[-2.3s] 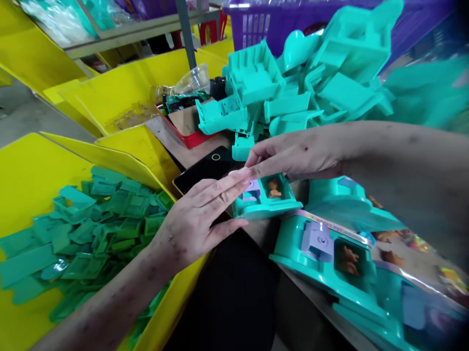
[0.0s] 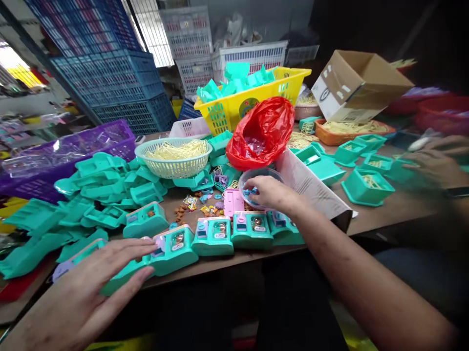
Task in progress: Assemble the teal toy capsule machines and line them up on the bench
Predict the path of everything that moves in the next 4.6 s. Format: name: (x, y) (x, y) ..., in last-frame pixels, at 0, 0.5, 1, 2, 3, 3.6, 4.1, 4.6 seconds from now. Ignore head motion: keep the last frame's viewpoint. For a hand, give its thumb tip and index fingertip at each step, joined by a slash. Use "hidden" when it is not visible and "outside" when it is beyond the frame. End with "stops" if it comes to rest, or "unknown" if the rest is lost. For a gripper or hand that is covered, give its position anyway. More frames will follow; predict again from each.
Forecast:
small purple dispenser panel: hidden hidden hidden hidden hidden hidden (220, 174) (195, 235)
left hand: (145, 272)/(160, 253) (129, 311)/(149, 289) (109, 346)/(126, 323) (168, 280)/(169, 247) (213, 182)/(215, 179) (220, 181)/(221, 177) (219, 170)/(220, 169) (191, 253)/(191, 249)
right hand: (253, 197)/(246, 190) (250, 195)/(245, 193) (246, 194)/(248, 192) (185, 257)/(192, 242) (260, 196)/(259, 193) (261, 192)/(258, 187) (270, 204)/(267, 197) (192, 238)/(187, 232)

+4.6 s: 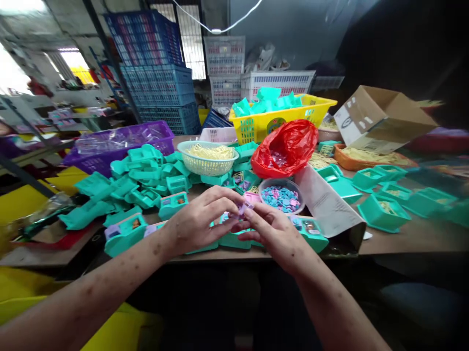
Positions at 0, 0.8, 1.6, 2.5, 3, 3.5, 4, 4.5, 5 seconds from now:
small purple dispenser panel: (243, 210) (167, 229) (166, 202) (170, 210) (168, 209) (169, 210) (168, 209) (171, 204) (171, 204)
left hand: (237, 222)/(241, 216) (158, 238)/(161, 230) (168, 199)/(169, 198) (166, 211)/(172, 211) (166, 210)/(170, 212) (168, 214)/(176, 210) (155, 215)/(167, 209) (157, 213)/(171, 205) unknown
right hand: (243, 209)/(233, 208) (173, 237)/(163, 228) (177, 217)/(174, 196) (184, 214)/(169, 206) (183, 215)/(168, 206) (185, 215)/(171, 207) (185, 216)/(165, 203) (187, 215)/(172, 199) (188, 215)/(174, 198)

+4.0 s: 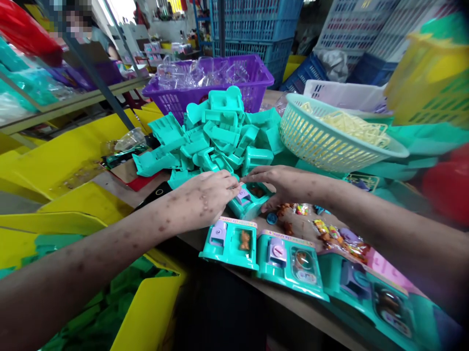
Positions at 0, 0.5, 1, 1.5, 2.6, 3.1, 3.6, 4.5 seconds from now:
teal toy capsule machine: (249, 200) (256, 198) (257, 196) stops
right hand: (261, 212)/(238, 182) (265, 214)/(247, 180) (268, 215)/(252, 181) outside outside/(463, 257) unknown

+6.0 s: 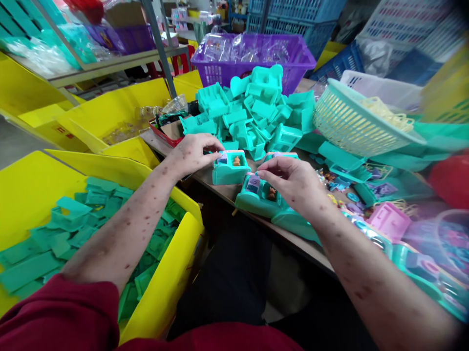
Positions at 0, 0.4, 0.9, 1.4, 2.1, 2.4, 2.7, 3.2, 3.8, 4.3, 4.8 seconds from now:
small blue knob: hidden hidden hidden hidden hidden hidden hidden hidden hidden (240, 183) (227, 176)
left hand: (224, 155)/(224, 152) (223, 156)/(225, 153) (225, 156)/(226, 151) (227, 156)/(225, 151) (226, 157)/(225, 152) (228, 157)/(225, 152) (227, 157)/(225, 152) (227, 157)/(225, 152) (228, 157)/(225, 152) (241, 185)/(238, 181) (230, 178)/(226, 175)
right hand: (256, 172)/(257, 173) (255, 180)/(252, 180) (260, 182)/(255, 181) (260, 180)/(256, 179) (258, 182)/(252, 182) (256, 182)/(252, 183) (256, 182)/(252, 183) (256, 185)/(248, 191) (256, 183)/(251, 192) (262, 183)/(253, 186) (261, 189)/(256, 186)

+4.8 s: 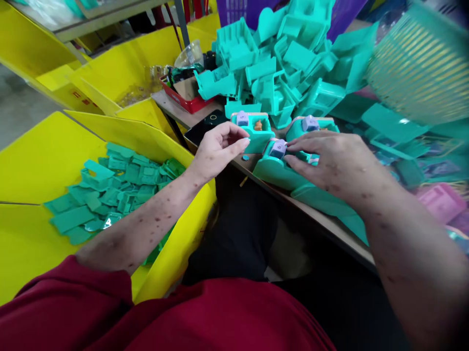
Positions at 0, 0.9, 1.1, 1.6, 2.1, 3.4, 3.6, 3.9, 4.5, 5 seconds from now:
small blue knob: hidden hidden hidden (259, 203) (292, 225) hidden hidden hidden hidden hidden
small blue knob: (248, 139) (218, 116) hidden hidden hidden hidden hidden hidden hidden hidden
left hand: (252, 142)/(247, 138) (219, 110)/(217, 114) (234, 104)/(234, 103) (246, 116)/(250, 112) (244, 123)/(247, 118) (295, 140)/(296, 133) (292, 138)/(289, 134) (294, 141)/(292, 136) (289, 143)/(295, 140) (282, 147)/(294, 145)
right hand: (287, 156)/(280, 154) (240, 157)/(237, 163) (240, 156)/(236, 161) (270, 210)/(256, 202) (294, 230)/(288, 219) (286, 202)/(306, 166) (268, 205)/(293, 166) stops

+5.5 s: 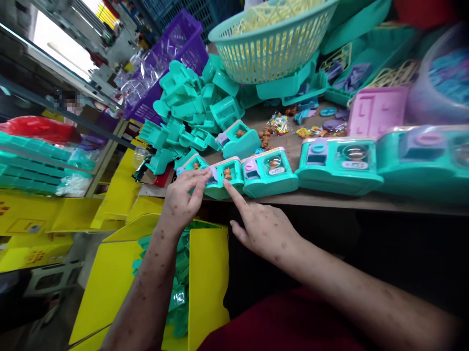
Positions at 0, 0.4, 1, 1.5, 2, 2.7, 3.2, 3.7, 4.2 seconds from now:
left hand: (210, 179)/(218, 174) (215, 189)/(219, 170) (231, 207)/(235, 197) (263, 197)/(261, 165) (208, 144)/(200, 131) (222, 137)/(225, 135) (224, 133)/(226, 134) (226, 136)/(226, 135) (225, 136)/(224, 139)
right hand: (238, 221)/(229, 180) (244, 233)/(231, 187) (439, 102)/(455, 101) (347, 117)/(339, 101) (197, 140)/(182, 112) (244, 142)/(242, 141) (250, 138)/(244, 140) (247, 139)/(245, 140) (245, 138)/(245, 139)

